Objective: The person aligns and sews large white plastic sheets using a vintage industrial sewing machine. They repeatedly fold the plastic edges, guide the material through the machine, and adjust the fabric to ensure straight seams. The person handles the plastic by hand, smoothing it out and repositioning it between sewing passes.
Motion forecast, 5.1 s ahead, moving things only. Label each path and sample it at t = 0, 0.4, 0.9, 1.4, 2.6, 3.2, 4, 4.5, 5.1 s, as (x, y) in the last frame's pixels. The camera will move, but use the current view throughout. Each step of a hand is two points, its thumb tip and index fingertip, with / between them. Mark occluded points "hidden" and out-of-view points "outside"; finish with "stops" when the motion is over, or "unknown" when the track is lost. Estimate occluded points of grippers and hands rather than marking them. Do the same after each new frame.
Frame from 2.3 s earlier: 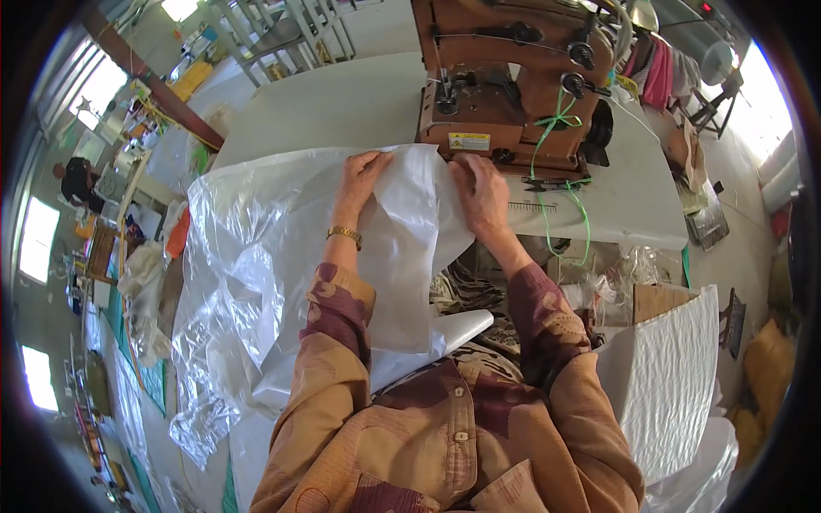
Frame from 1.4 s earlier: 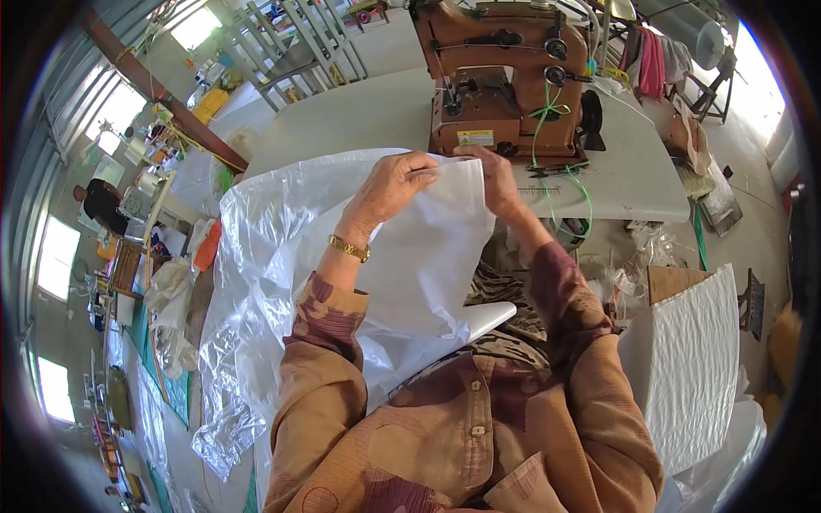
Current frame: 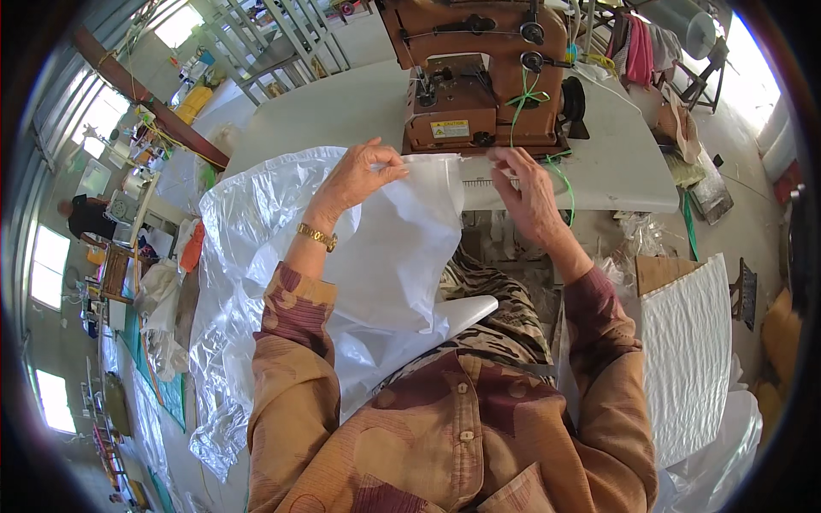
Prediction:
large white plastic sheet: (336, 254) (337, 253) (335, 259) (337, 262) (319, 258) (319, 243) (314, 222) (317, 221) (322, 218)
left hand: (406, 172)/(393, 174) (411, 165)/(399, 166) (420, 166)/(407, 166) (433, 162)/(416, 164) (462, 131)/(456, 150) (442, 112)/(426, 125) (436, 106)/(418, 120) (432, 107)/(423, 116) (426, 103)/(418, 104)
right hand: (491, 181)/(493, 160) (453, 167)/(459, 168) (442, 168)/(459, 178) (440, 167)/(450, 176) (465, 193)/(470, 144) (460, 203)/(469, 168) (441, 149)/(444, 108) (443, 142)/(442, 117) (437, 129)/(430, 113)

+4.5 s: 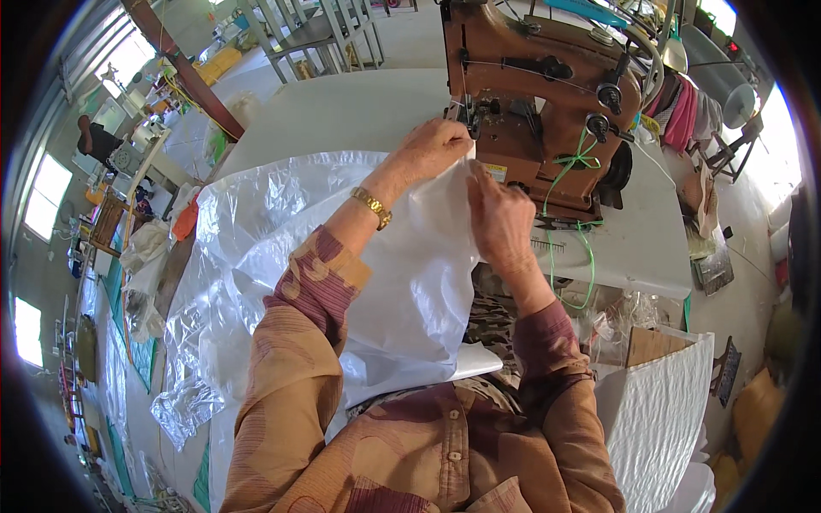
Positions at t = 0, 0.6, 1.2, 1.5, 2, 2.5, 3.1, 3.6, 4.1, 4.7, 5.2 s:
large white plastic sheet: (318, 244) (325, 239) (322, 242) (316, 242) (325, 234) (332, 221) (324, 234) (311, 258) (319, 272) (293, 290) (285, 281)
left hand: (470, 143)/(457, 148) (462, 133)/(453, 132) (449, 125)/(445, 118) (448, 121)/(448, 118) (443, 124)/(442, 121) (445, 116)/(443, 113) (446, 144)/(445, 121) (367, 297)/(348, 262) (337, 377)/(298, 366) (173, 362)/(166, 357) (349, 352)/(345, 324)
right hand: (473, 186)/(479, 157) (469, 168)/(466, 149) (474, 160)/(466, 137) (473, 160)/(463, 138) (468, 167)/(458, 151) (472, 159)/(465, 139) (474, 157)/(470, 133) (480, 160)/(472, 129) (458, 321)/(448, 310) (364, 369)/(359, 354) (318, 372)/(317, 368)

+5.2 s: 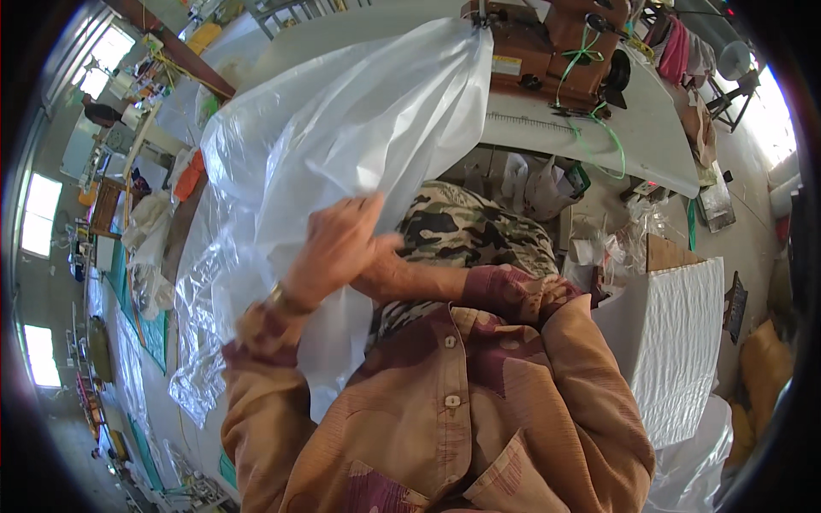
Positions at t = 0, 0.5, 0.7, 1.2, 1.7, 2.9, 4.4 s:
large white plastic sheet: (314, 173) (306, 183) (303, 176) (355, 188) (339, 179) (316, 191) (353, 175)
left hand: (387, 235)/(381, 206) (370, 214)/(370, 203) (334, 199)/(338, 192) (300, 195)/(313, 186) (361, 235)/(367, 227) (501, 318)/(507, 311) (436, 206)/(426, 171)
right hand: (349, 276)/(348, 272) (419, 180)/(425, 193) (408, 188)/(417, 196) (534, 233)/(522, 245) (525, 239)/(524, 254) (511, 248)/(521, 221) (500, 211)/(514, 195)

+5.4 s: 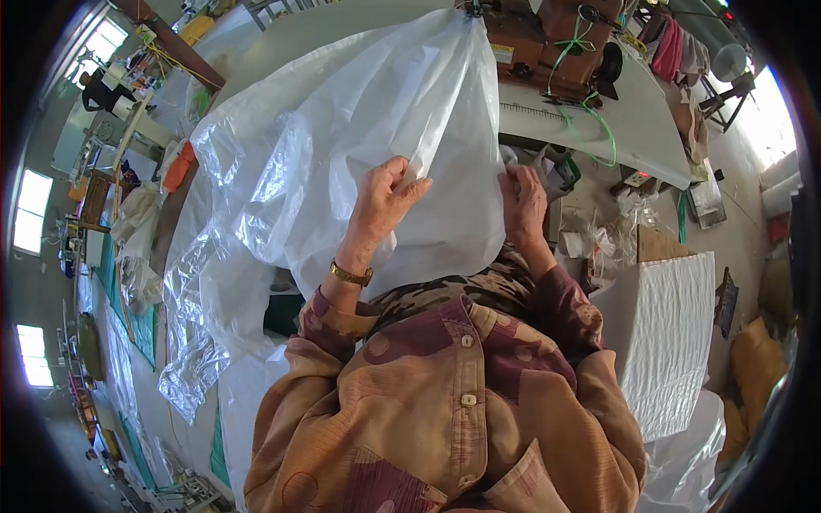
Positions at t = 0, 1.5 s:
left hand: (427, 181)/(404, 191) (411, 169)/(400, 176)
right hand: (499, 177)/(508, 170) (481, 135)/(475, 141)

